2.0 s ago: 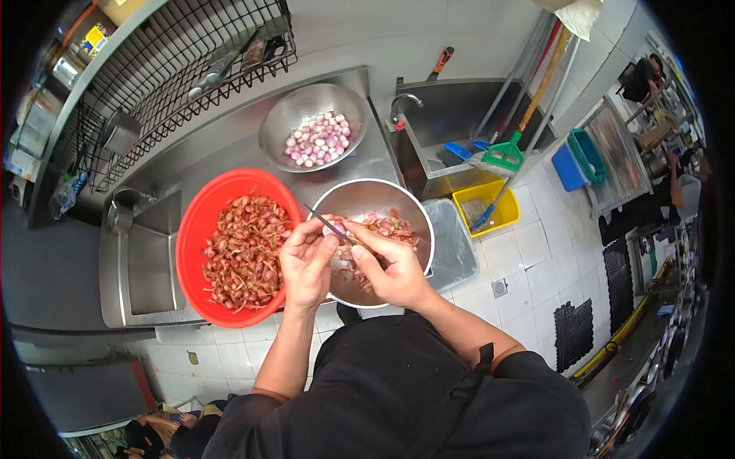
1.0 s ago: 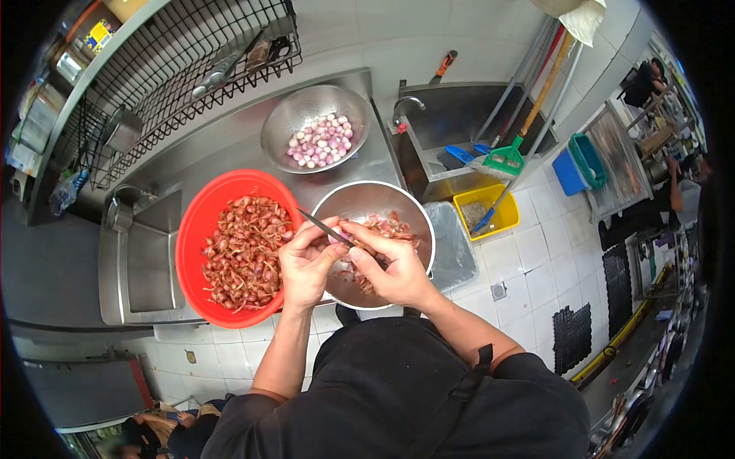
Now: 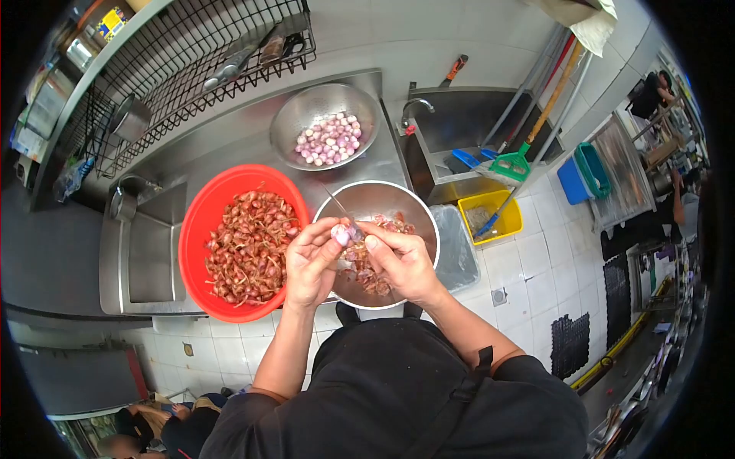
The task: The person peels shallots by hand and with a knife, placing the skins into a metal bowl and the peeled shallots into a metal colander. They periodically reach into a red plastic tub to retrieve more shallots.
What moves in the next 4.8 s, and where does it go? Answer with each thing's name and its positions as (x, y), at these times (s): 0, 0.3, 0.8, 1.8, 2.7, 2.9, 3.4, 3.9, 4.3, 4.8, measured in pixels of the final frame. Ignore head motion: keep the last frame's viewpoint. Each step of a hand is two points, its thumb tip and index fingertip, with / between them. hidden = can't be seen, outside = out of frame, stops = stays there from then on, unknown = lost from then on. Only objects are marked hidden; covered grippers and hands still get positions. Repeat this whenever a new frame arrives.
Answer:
small paring knife: (348, 216) (346, 224) (364, 240) (394, 235) (389, 215) (376, 240) (372, 242) (384, 246) (383, 243) (355, 243)
purple shallot: (342, 234) (341, 234) (357, 238) (390, 246) (304, 229) (280, 173) hidden hidden hidden hidden
left hand: (335, 240)/(334, 219) (343, 243)/(334, 216) (362, 244)/(352, 220) (381, 251)/(379, 228) (294, 227)/(305, 209) (278, 175)/(280, 159) (280, 220)/(283, 215) (285, 223)/(283, 215) (292, 215)/(281, 202) (281, 222)/(283, 211)
right hand: (369, 244)/(357, 228) (366, 240)/(356, 219) (385, 252)/(371, 226) (416, 249)/(396, 236) (387, 223)/(387, 206) (379, 249)/(383, 241) (376, 256)/(374, 256) (389, 256)/(388, 255) (388, 256)/(386, 256) (363, 260)/(362, 244)

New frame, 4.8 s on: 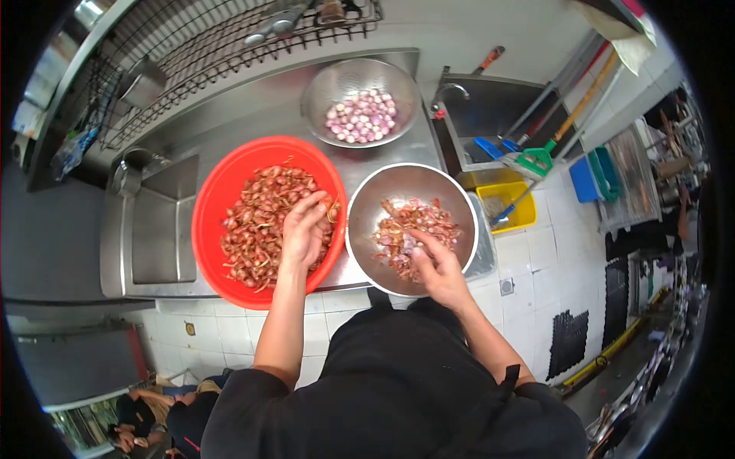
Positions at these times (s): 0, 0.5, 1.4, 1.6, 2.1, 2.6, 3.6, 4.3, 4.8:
small paring knife: (405, 229) (387, 229) (400, 207) (401, 207) (414, 211) (397, 215) (407, 216) (396, 228) (402, 212)
small shallot: (331, 211) (380, 227) (398, 218) (395, 219) (380, 214) (394, 225) (386, 220) stops
left hand: (320, 203)/(322, 190) (381, 227)/(374, 210) (390, 219)/(393, 202) (395, 220)/(397, 203) (373, 213)/(381, 199) (394, 227)/(387, 212) (377, 221)/(385, 202) stops
right hand: (415, 249)/(411, 231) (403, 251)/(398, 226) (414, 225)/(406, 205) (415, 223)/(406, 207) (424, 230)/(421, 218) (411, 235)/(407, 210) (420, 235)/(418, 213) (410, 244)/(410, 210) (421, 236)/(411, 213)

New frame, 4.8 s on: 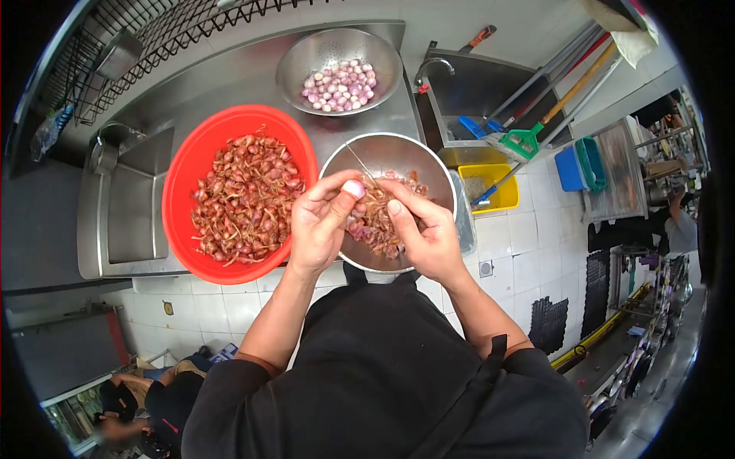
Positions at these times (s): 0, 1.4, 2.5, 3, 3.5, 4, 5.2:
small paring knife: (371, 178) (364, 181) (355, 197) (368, 182) (358, 200) (360, 207) (392, 197)
small shallot: (354, 189) (359, 197) (355, 198) (362, 201) (354, 203) (347, 204) hidden
left hand: (347, 192)/(354, 169) (346, 201)/(354, 176) (346, 202)/(350, 181) (361, 209)/(354, 185) (359, 212)/(349, 186) (349, 210)/(347, 185) (262, 153)/(262, 151)
right hand: (392, 204)/(382, 179) (385, 204)/(374, 184) (377, 221)/(372, 182) (385, 214)/(376, 188) (378, 227)/(375, 192) (379, 232)/(376, 187) (402, 207)/(400, 187)

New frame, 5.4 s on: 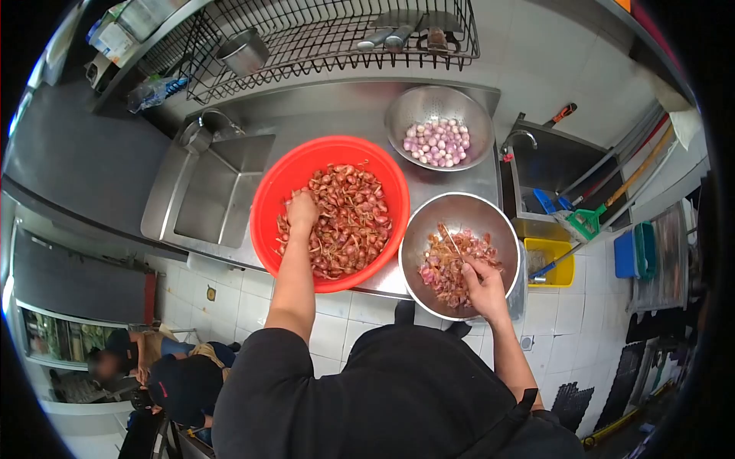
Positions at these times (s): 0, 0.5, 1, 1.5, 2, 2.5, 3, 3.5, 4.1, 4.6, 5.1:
small paring knife: (457, 249) (449, 238) (455, 233) (469, 221) (483, 220) (463, 249) (466, 247) (465, 229) (480, 214) (479, 250) (468, 245)
yellowish-brown shallot: hidden (363, 198) (450, 234) (459, 232) (456, 225) (461, 240) (469, 244) (471, 240) (465, 231) (451, 229) hidden
left hand: (309, 203)/(307, 192) (356, 199)/(357, 185) (451, 234)/(449, 220) (459, 240)/(457, 219) (448, 227)/(454, 211) (454, 243)/(451, 222) (464, 249)/(462, 232) (466, 247)/(461, 231) (459, 232)/(465, 213) (450, 233)/(454, 220) (298, 198)/(296, 199)
right hand: (464, 264)/(462, 255) (456, 256)/(455, 234) (462, 255)/(473, 225) (475, 244)/(476, 223) (488, 242)/(481, 227) (475, 267)/(480, 236) (475, 267)/(481, 235) (477, 251)/(480, 228) (488, 234)/(476, 221) (474, 249)/(476, 235) (472, 255)/(472, 254)

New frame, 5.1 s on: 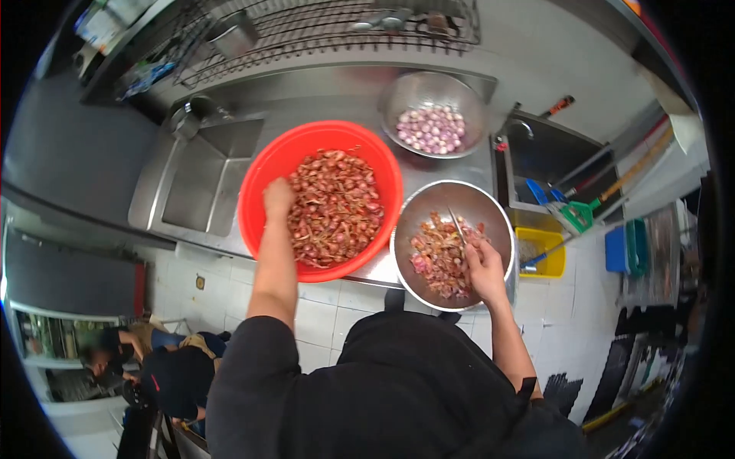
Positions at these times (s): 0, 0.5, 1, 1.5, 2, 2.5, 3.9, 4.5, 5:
small paring knife: (462, 234) (461, 238) (460, 227) (474, 217) (470, 219) (476, 223) (461, 212) (479, 221) (465, 228)
small shallot: hidden (396, 206) (451, 229) (464, 237) (459, 230) (453, 227) (448, 226) (444, 219) (437, 223)
left hand: (287, 184)/(285, 185) (394, 206)/(396, 192) (456, 237)/(454, 213) (462, 243)/(463, 222) (451, 224)/(463, 210) (444, 224)/(454, 208) (447, 233)/(444, 212) (439, 215)/(447, 199) (429, 212)/(444, 211)
right hand: (466, 245)/(466, 244) (458, 242)/(456, 234) (473, 253)/(474, 225) (483, 242)/(472, 227) (479, 242)/(466, 233) (484, 244)/(489, 223) (470, 239)/(454, 230) (483, 234)/(471, 223) (473, 249)/(469, 241)

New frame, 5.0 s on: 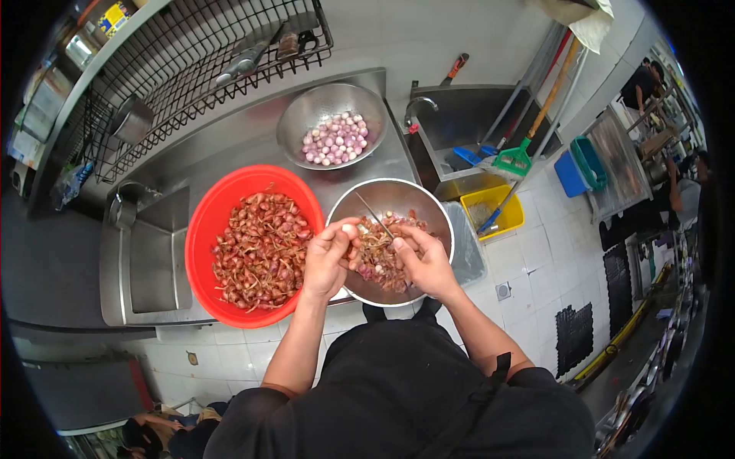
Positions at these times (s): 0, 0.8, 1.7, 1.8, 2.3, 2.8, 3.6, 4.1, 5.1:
small paring knife: (380, 224) (370, 243) (358, 225) (358, 224) (358, 226) (368, 208) (358, 227) (361, 226) (379, 219)
small shallot: (349, 231) (354, 232) (355, 220) (355, 220) (354, 224) (350, 225) (352, 231) (351, 226) (337, 219)
left hand: (337, 224)/(353, 217) (346, 230)/(367, 224) (353, 222)/(355, 205) (352, 225)/(354, 207) (353, 226)/(355, 210) (340, 227)/(349, 206) (356, 236)/(353, 214) (355, 229)/(351, 205) (322, 212)/(341, 203)
right hand: (395, 240)/(391, 234) (384, 252)/(390, 249) (378, 241)/(373, 212) (378, 242)/(371, 215) (378, 239)/(369, 213) (387, 229)/(375, 216) (378, 243)/(366, 220) (374, 236)/(364, 215) (398, 229)/(392, 223)

